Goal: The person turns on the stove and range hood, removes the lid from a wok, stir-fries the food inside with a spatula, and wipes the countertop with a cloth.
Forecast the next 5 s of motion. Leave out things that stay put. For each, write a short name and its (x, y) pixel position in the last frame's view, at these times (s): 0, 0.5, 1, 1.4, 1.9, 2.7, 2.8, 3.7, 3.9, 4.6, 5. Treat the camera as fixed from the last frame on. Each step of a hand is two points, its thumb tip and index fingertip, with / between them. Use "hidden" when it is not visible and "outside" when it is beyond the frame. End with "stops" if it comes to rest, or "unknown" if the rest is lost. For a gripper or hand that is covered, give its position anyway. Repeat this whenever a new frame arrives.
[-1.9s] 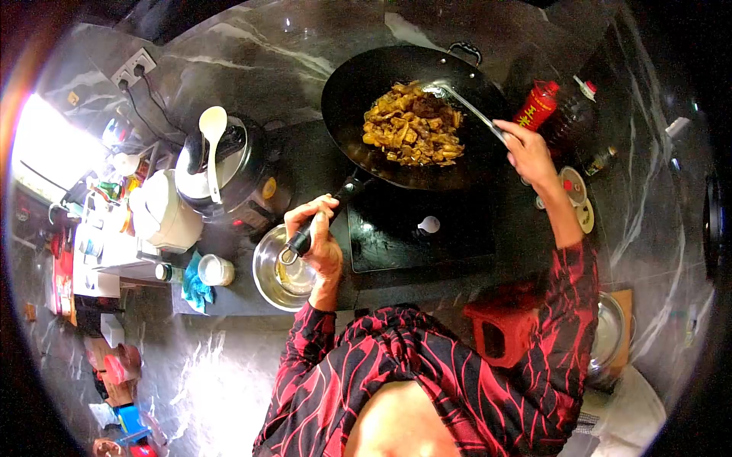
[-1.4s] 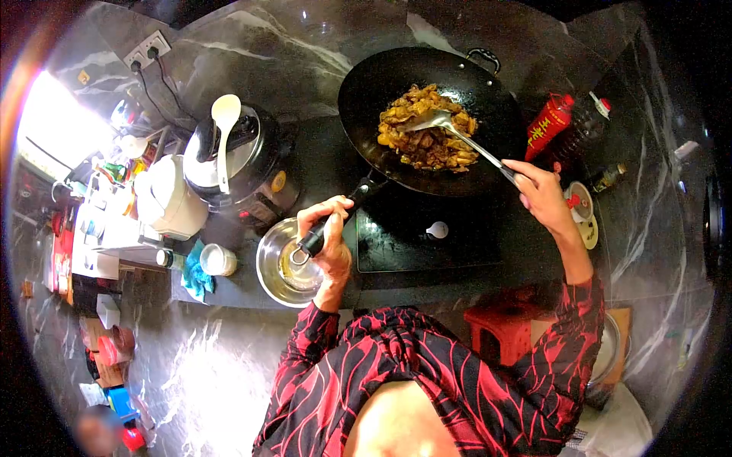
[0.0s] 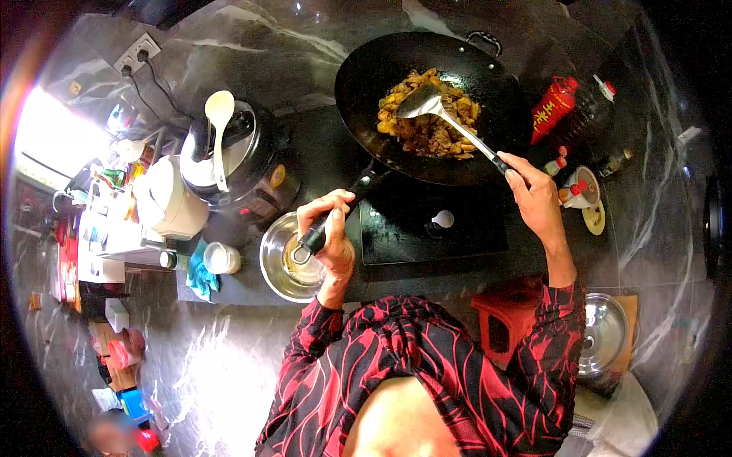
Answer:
black wok: (428, 109) (427, 109) (427, 108) (429, 107) (428, 106) (422, 99) (422, 95) (429, 100) stops
metal spatula: (460, 128) (520, 146) (525, 134) (506, 130) (479, 108) (487, 100) (487, 110) (320, 250) (330, 258) (336, 253) (338, 251)
left hand: (339, 206)/(329, 203) (338, 208)/(330, 203) (339, 208)/(331, 203) (338, 208)/(332, 204) (338, 208)/(330, 203) (335, 212)/(325, 204) (339, 212)/(325, 202) (307, 320)/(308, 318) (304, 330)/(306, 329) (330, 350)/(333, 349) (339, 358)/(341, 357)
right hand: (510, 173)/(505, 157) (567, 203)/(562, 187) (569, 185)/(563, 170) (545, 163)/(542, 148) (511, 132)/(506, 127) (521, 131)/(513, 121) (528, 145)/(520, 136) (364, 321)/(367, 306) (363, 308)/(367, 302) (363, 292)/(352, 272) (382, 287)/(368, 263)

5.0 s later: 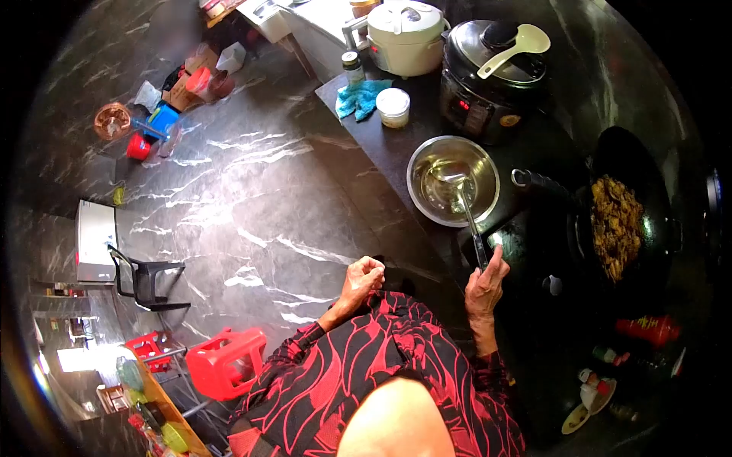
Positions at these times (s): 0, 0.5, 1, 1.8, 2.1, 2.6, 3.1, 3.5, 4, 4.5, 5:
metal spatula: (468, 210) (470, 214) (477, 223) stops
small jar with white lid: (393, 107) (393, 107) (393, 107) (356, 143) (367, 285) (529, 407) (412, 298) (315, 206) (286, 112) (277, 57) (287, 15)
blue cloth: (359, 99) (359, 99) (359, 99) (359, 99) (359, 99) (359, 99) (359, 99) (359, 99) (359, 99) (356, 96) (302, 83)
left hand: (381, 268)/(382, 269) (371, 256)/(371, 256) (308, 239)/(310, 241) (276, 237)/(278, 238) (305, 228)/(307, 228) (396, 285)/(396, 285) (376, 267)/(377, 268) (299, 223)/(299, 181) (288, 125)/(280, 95) (284, 67)/(271, 48) (289, 21)/(286, 9)
right hand: (476, 268)/(498, 242) (472, 278)/(497, 264) (373, 206)/(382, 185) (346, 159)/(366, 125) (358, 291)/(387, 274) (521, 408)/(548, 415) (403, 313)/(437, 278) (311, 217)/(338, 183) (278, 123)/(295, 97) (343, 89)/(355, 75) (294, 61)/(303, 68)

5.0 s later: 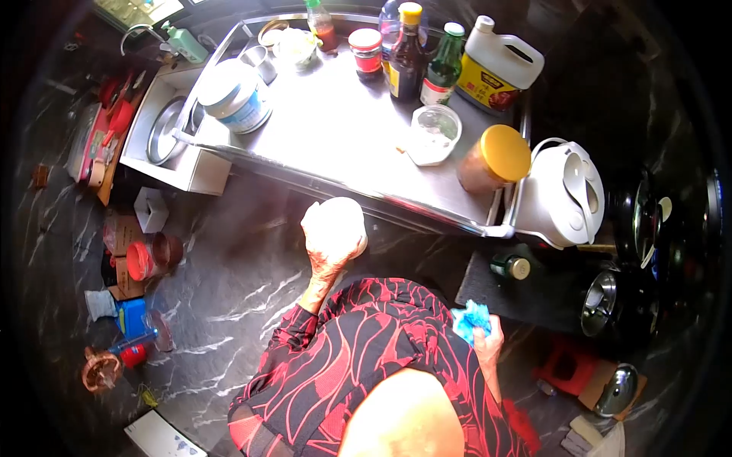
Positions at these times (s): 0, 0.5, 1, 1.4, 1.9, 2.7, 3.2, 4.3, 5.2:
small jar with white lid: (342, 223) (270, 208) (245, 219) (255, 194) (362, 104) (385, 106) stops
blue cloth: (471, 321) (378, 176) (328, 103) (326, 142) (420, 195) (489, 313) (555, 289) (568, 273) (539, 325)
small dark bottle with pale cap: (511, 267) (511, 267) (511, 267) (511, 267) (511, 267) (511, 267) (515, 265) (470, 271) (515, 266)
left hand: (361, 238)/(320, 206) (291, 225)/(253, 196) (265, 231)/(227, 211) (277, 209)/(238, 185) (377, 125)/(346, 87) (415, 226)/(415, 207) (513, 286)/(519, 250) (480, 280)/(475, 260) (519, 279)/(520, 254)
right hand: (478, 324)/(484, 318) (365, 177)/(368, 157) (298, 109)/(317, 84) (302, 151)/(299, 131) (402, 207)/(402, 183) (509, 319)/(506, 313) (557, 291)/(573, 294) (568, 282)/(579, 274) (540, 343)/(552, 335)

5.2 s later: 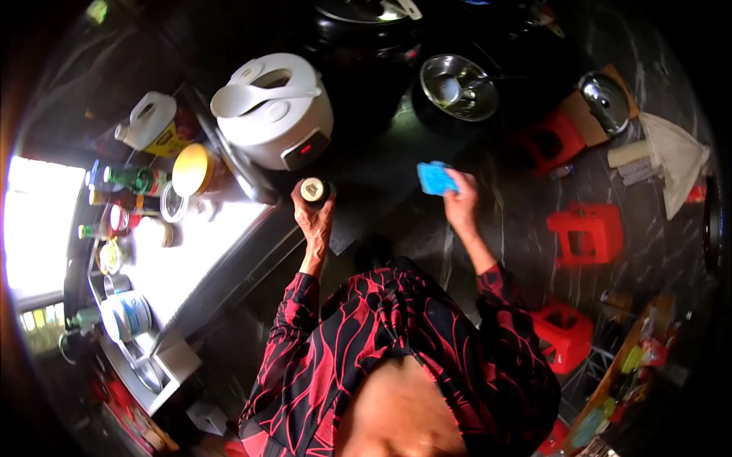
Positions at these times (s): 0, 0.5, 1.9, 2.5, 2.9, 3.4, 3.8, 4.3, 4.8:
blue cloth: (436, 178) (400, 147) (519, 78) (549, 56) (548, 47) (452, 10) (512, 60) (483, 27) (493, 58)
left hand: (332, 193)/(304, 182) (341, 198)/(304, 189) (565, 100)/(562, 98) (567, 67)/(562, 66) (567, 60)/(561, 59) (569, 78)/(565, 78) (571, 83)/(567, 83) (580, 119)/(575, 119) (580, 135)/(575, 136)
right hand: (450, 191)/(446, 173) (414, 162)/(395, 152) (536, 66)/(534, 65) (562, 51)/(559, 43) (567, 38)/(563, 29) (480, 9)/(477, 0) (535, 45)/(529, 42) (517, 31)/(509, 23) (535, 62)/(528, 56)

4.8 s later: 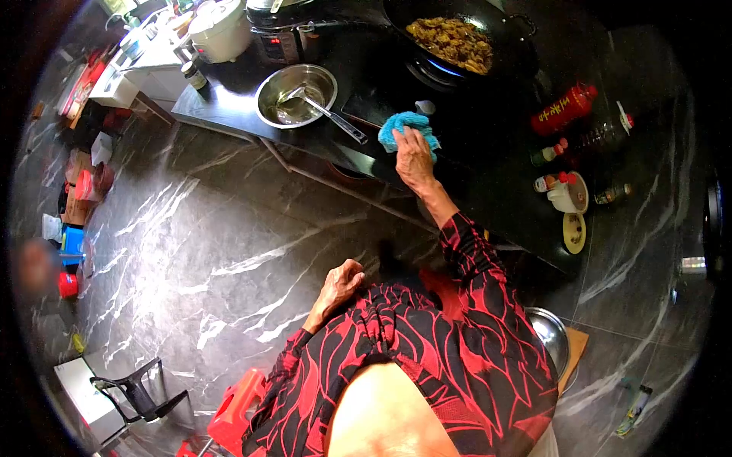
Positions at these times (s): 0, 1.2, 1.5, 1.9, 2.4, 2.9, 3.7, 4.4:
metal spatula: (324, 111) (324, 111) (324, 111) (323, 112) (341, 110) (509, 70) (522, 54) (499, 31)
blue cloth: (407, 133) (489, 194) (522, 195) stops
left hand: (360, 274)/(358, 269) (345, 204)/(344, 203) (313, 145)/(310, 142) (321, 20)/(306, 21) outside/(293, 0) (276, 112)/(270, 115) outside (341, 4)/outside
right hand: (402, 146)/(396, 130) (509, 187)/(505, 174) (429, 160)/(427, 139) (345, 124)/(345, 109) (369, 144)/(367, 149) (458, 137)/(455, 130) (564, 50)/(562, 48) (527, 42)/(531, 42)

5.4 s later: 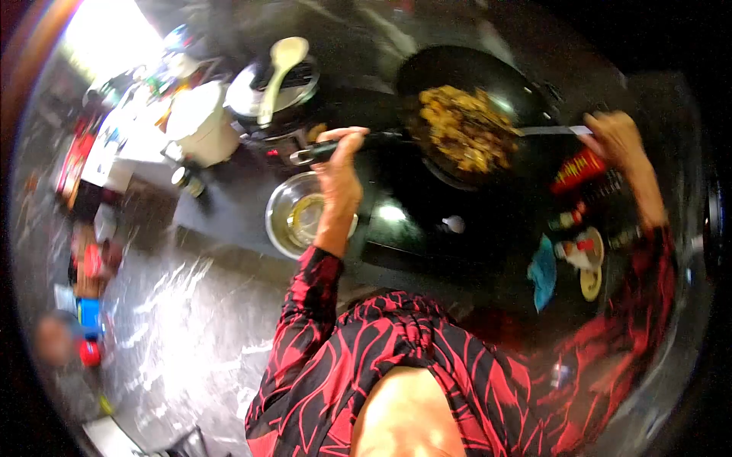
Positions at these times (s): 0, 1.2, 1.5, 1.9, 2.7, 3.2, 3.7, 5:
metal spatula: (542, 131) (539, 146) (519, 174) (504, 121) (516, 113) (476, 145) (512, 119) (553, 112)
left hand: (356, 136)/(351, 131) (379, 144)/(372, 139) (377, 145)/(370, 141) (374, 143)/(368, 139) (364, 141)/(357, 138) (368, 144)/(360, 140) stops
right hand: (585, 135)/(594, 127) (582, 156)/(601, 166) (555, 171)/(569, 168) (536, 131)/(551, 134) (556, 115)/(572, 114) (516, 150)/(532, 149) (548, 133)/(568, 145) (591, 124)/(603, 134)

